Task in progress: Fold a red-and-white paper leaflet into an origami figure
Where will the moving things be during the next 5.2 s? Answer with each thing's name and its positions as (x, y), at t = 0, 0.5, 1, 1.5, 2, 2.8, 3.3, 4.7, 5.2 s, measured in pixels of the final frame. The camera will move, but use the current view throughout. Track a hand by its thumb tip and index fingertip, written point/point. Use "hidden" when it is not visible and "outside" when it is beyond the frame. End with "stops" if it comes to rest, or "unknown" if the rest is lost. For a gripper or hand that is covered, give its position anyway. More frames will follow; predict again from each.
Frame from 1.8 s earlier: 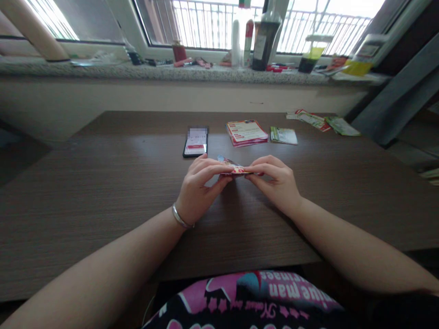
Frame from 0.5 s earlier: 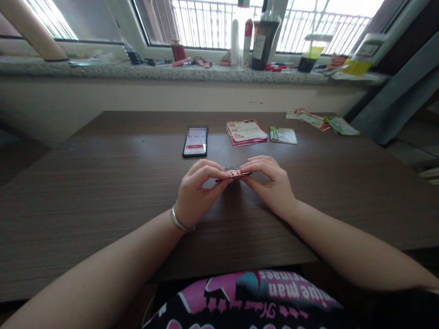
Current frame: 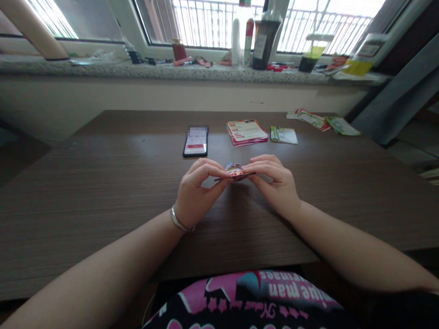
left hand: (233, 179)/(229, 179) (233, 180)/(228, 180) (232, 181)/(232, 180) (235, 184)/(234, 186) (236, 185)/(234, 186) (236, 186)/(231, 190) (235, 186)/(232, 188) (215, 173)/(223, 173) (214, 177)/(226, 168)
right hand: (248, 175)/(241, 173) (248, 175)/(243, 172) (250, 178)/(249, 179) (242, 187)/(239, 186) (241, 186)/(238, 186) (243, 178)/(242, 179) (243, 178)/(243, 179) (249, 172)/(245, 160) (247, 173)/(244, 171)

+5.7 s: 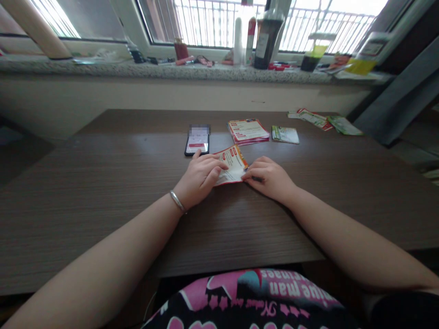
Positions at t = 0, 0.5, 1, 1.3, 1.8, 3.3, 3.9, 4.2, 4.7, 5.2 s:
left hand: (219, 168)/(227, 172) (225, 183)/(230, 183) (231, 191)/(238, 187) (230, 190)/(236, 191) (227, 192)/(237, 193) (230, 198)/(242, 188) (230, 197)/(243, 190) (232, 196)/(244, 188) (232, 196)/(245, 187) (232, 197)/(242, 181)
right hand: (246, 179)/(243, 181) (248, 179)/(246, 181) (247, 181)/(243, 181) (247, 179)/(245, 179) (246, 174)/(244, 174) (249, 167)/(252, 167) (248, 169)/(249, 169) (247, 166)/(246, 164) (247, 165)/(250, 161) (248, 172)/(251, 171)

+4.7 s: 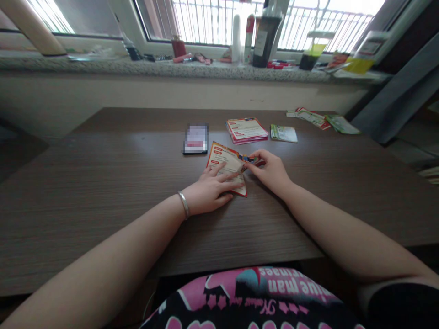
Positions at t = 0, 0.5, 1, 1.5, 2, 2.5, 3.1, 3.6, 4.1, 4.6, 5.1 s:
red-and-white paper leaflet: (228, 167) (228, 170) (233, 167) (230, 171) (234, 177) (231, 172) (231, 174) (232, 171) stops
left hand: (231, 196)/(243, 186) (231, 196)/(240, 180) (229, 191)/(231, 169) (227, 184)/(228, 147) (231, 187)/(236, 155) (230, 180)/(231, 152) (235, 179)/(235, 170) (233, 176)/(235, 168) (234, 181)/(233, 173) (235, 182)/(231, 180) (234, 179)/(230, 178)
right hand: (246, 164)/(249, 160) (247, 171)/(250, 170) (248, 168)/(252, 164) (244, 175)/(245, 175) (247, 170)/(245, 167) (246, 175)/(244, 164) (241, 175)/(239, 173) (243, 173)/(241, 173) (244, 175)/(242, 172) stops

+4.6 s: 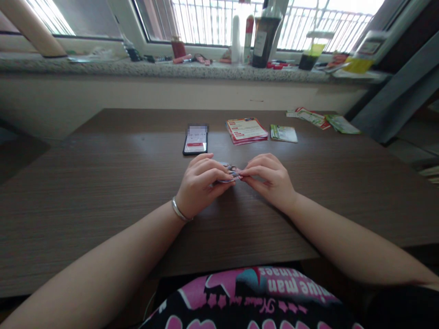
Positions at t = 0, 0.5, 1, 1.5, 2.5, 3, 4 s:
left hand: (235, 183)/(230, 181) (234, 180)/(230, 179) (230, 175)/(233, 172) (229, 175)/(232, 173) (231, 175)/(232, 173) (230, 176)/(230, 175) (235, 179)/(233, 182)

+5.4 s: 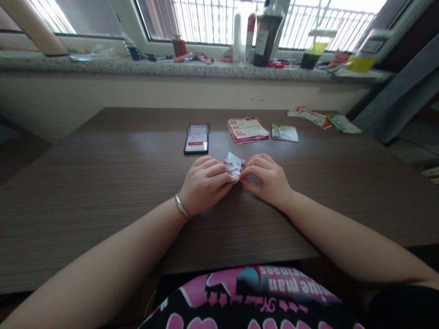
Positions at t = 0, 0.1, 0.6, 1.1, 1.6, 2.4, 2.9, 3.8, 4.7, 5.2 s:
red-and-white paper leaflet: (234, 166) (234, 166) (233, 166) (237, 161) (238, 161) (235, 168) (234, 171) (235, 179) (232, 180) (232, 179)
left hand: (236, 181)/(231, 184) (235, 180)/(232, 184) (234, 181)/(230, 183) (224, 170)/(223, 169) (216, 166)/(217, 161) (218, 173)/(227, 163) (228, 178)/(231, 171) (232, 189)/(231, 189) (234, 202)/(241, 198) (235, 204)/(246, 199)
right hand: (243, 177)/(241, 180) (244, 176)/(241, 179) (245, 174)/(243, 177) (250, 169)/(249, 172) (252, 170)/(252, 173) (248, 170)/(245, 160) (246, 179)/(242, 180) (249, 194)/(241, 187) (253, 184)/(248, 184) (249, 178)/(247, 178)

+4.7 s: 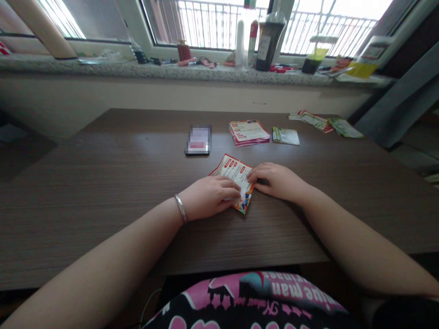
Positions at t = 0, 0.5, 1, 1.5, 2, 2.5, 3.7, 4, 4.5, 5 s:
red-and-white paper leaflet: (233, 181) (233, 180) (233, 179) (234, 178) (234, 174) (237, 172) (237, 182) (239, 180) (238, 183) (240, 184)
left hand: (234, 203)/(242, 199) (236, 205)/(247, 200) (235, 205)/(248, 201) (234, 205)/(247, 200) (235, 204)/(246, 190) (235, 198)/(240, 184) (235, 195)/(241, 157) (236, 191)/(245, 161) stops
right hand: (254, 186)/(249, 185) (250, 179)/(248, 180) (253, 174)/(251, 174) (253, 173)/(251, 174) (255, 172)/(254, 173) (255, 170)/(256, 165) (250, 177)/(252, 178) (249, 175)/(252, 174) (248, 179)/(249, 177) (251, 174)/(251, 172)

